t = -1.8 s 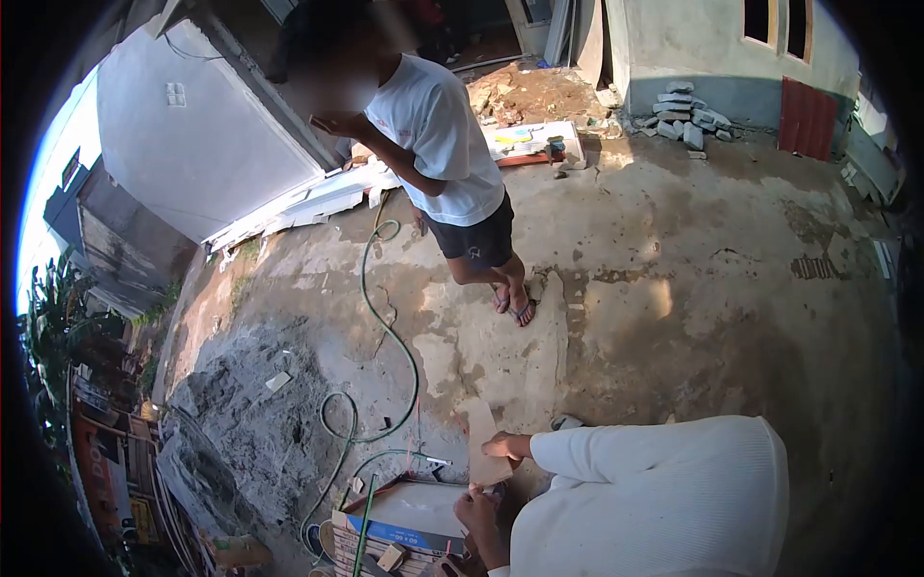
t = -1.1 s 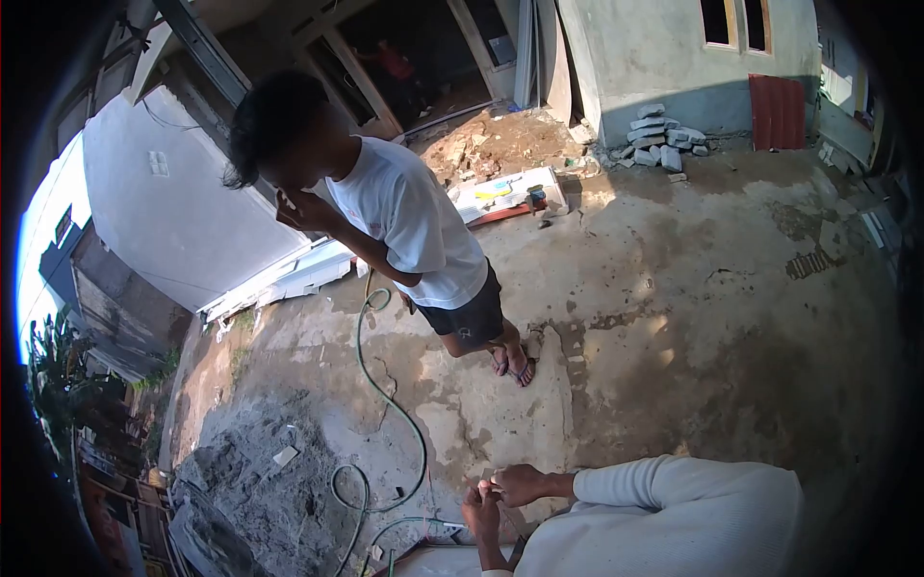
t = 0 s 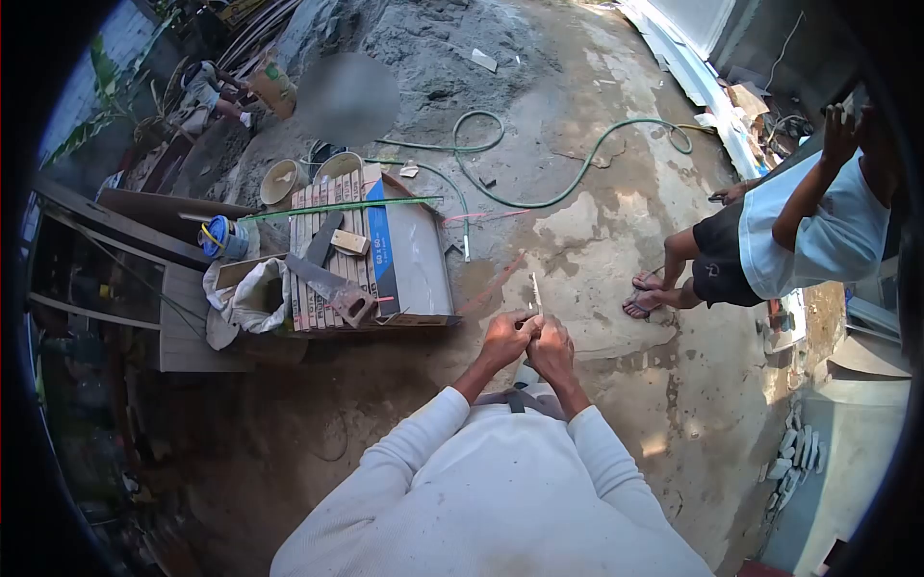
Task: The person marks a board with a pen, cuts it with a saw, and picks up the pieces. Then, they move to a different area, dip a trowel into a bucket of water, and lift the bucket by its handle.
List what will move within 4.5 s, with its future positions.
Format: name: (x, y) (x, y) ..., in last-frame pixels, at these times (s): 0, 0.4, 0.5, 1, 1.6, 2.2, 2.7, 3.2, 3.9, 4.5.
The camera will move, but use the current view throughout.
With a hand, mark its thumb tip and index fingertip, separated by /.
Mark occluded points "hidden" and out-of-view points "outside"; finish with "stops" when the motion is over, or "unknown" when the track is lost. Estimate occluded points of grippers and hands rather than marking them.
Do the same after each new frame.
long tapered plywood strip: (537, 299) (480, 309) (461, 305) (409, 279) (414, 284) (416, 269) stops
left hand: (539, 316)/(536, 318) (443, 320)/(439, 323) (414, 312)/(410, 315) (346, 267)/(344, 265) (353, 278)/(332, 270) (493, 375)/(481, 376) (458, 167)/(452, 175) (476, 265)/(480, 274) (472, 228)/(472, 228) (467, 205)/(471, 208)
right hand: (532, 330)/(538, 326) (458, 368)/(467, 340) (461, 376)/(472, 349) (567, 456)/(567, 456) (612, 377)/(610, 379) (638, 56)/(626, 47) outside outside outside outside

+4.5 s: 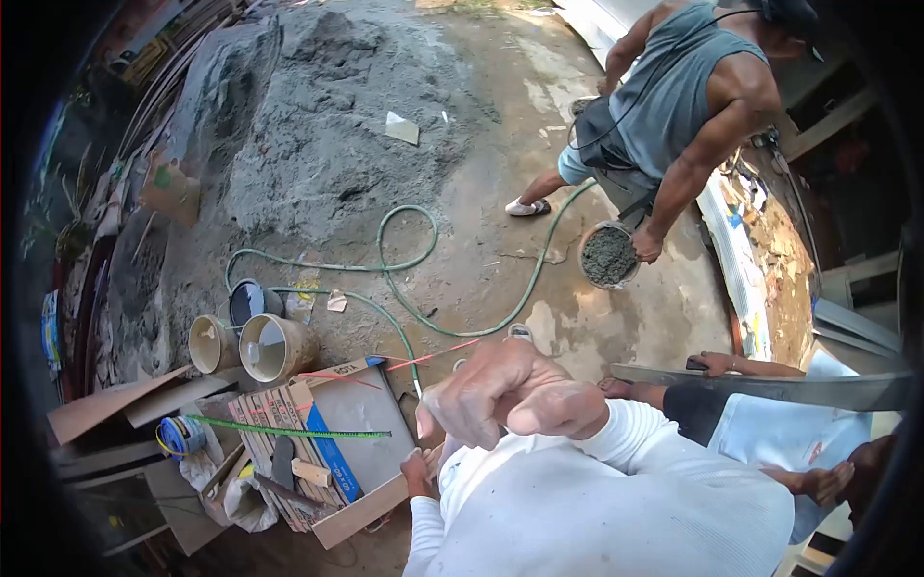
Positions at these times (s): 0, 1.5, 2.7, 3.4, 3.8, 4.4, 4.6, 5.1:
left hand: (420, 448)/(425, 447) (439, 374)/(433, 376) (442, 357)/(445, 368) (484, 266)/(494, 264) (381, 332)/(401, 317) (480, 452)/(482, 455) (422, 399)/(421, 400) (356, 372)/(362, 371)
right hand: (531, 440)/(516, 450) (825, 419)/(807, 421) (626, 409)/(627, 415) (443, 243)/(449, 223) (501, 322)/(497, 313) (626, 316)/(629, 321) (510, 294)/(512, 299) (476, 238)/(479, 243)

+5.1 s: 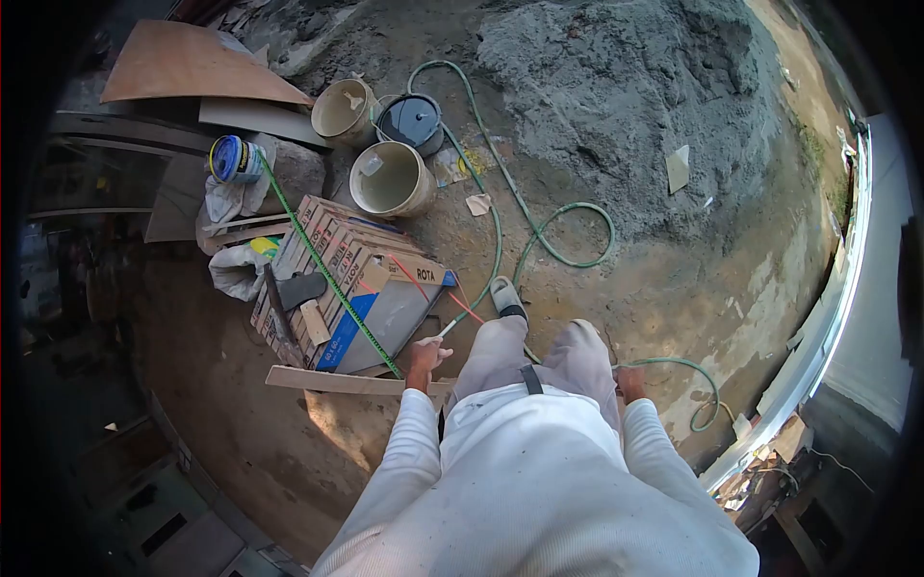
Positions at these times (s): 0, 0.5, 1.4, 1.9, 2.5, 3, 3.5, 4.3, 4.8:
dark rectangular trowel: hidden (419, 120) (419, 120) (419, 120) (419, 120) (419, 120) (406, 118) (357, 144) (364, 196)
left hand: (439, 341)/(443, 340) (455, 339)/(458, 338) (495, 234)/(499, 233) (494, 243)/(497, 246) (439, 191)/(446, 193) (435, 168)/(437, 183) (461, 157)/(464, 172) (441, 157)/(451, 171) (457, 160)/(468, 172)
right hand: (617, 363)/(614, 366) (629, 284)/(634, 284) (650, 219)/(651, 227) (627, 113)/(629, 120) (526, 91)/(535, 93) (417, 105)/(421, 104) (402, 114)/(402, 112) (363, 134)/(365, 128) (372, 186)/(374, 180)

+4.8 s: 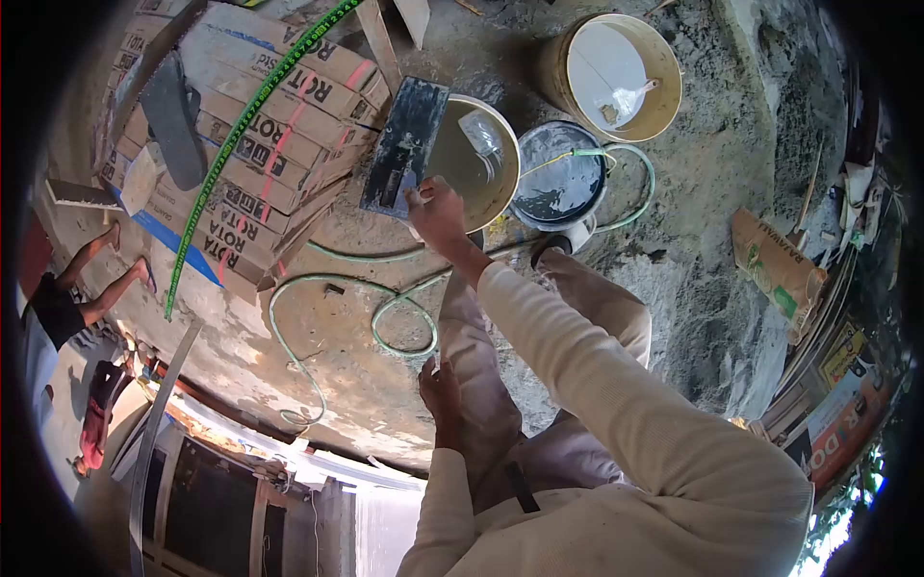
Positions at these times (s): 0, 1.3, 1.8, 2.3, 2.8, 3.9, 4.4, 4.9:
black bucket with yellow handle: (556, 176) (605, 224) (627, 197) (635, 187) (641, 185) (584, 263) (522, 264) (510, 260)
left hand: (444, 360)/(431, 358) (575, 295)/(554, 290) (647, 299)/(635, 282) (671, 293)/(659, 275) (682, 294)/(673, 274) (623, 384)/(617, 377) (560, 377)/(552, 372) (538, 363)/(531, 360)
right hand: (416, 194)/(431, 186) (645, 284)/(649, 285) (713, 283)/(715, 279) (726, 258)/(728, 255) (735, 255)/(736, 249) (640, 386)/(645, 371) (558, 372)/(567, 356) (540, 363)/(552, 349)

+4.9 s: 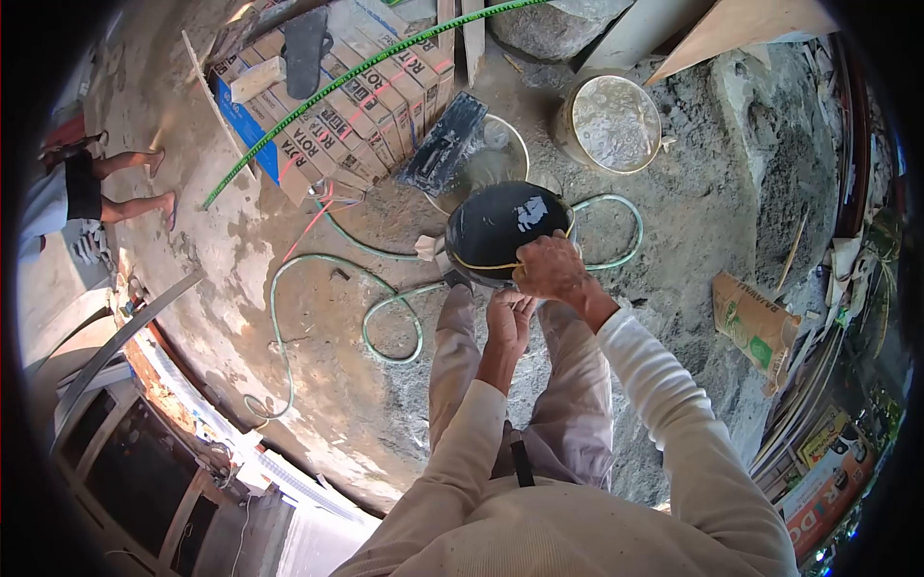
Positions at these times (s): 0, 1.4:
left hand: (519, 292)/(514, 291) (508, 257)/(513, 247)
right hand: (522, 272)/(533, 269) (542, 249)/(541, 243)

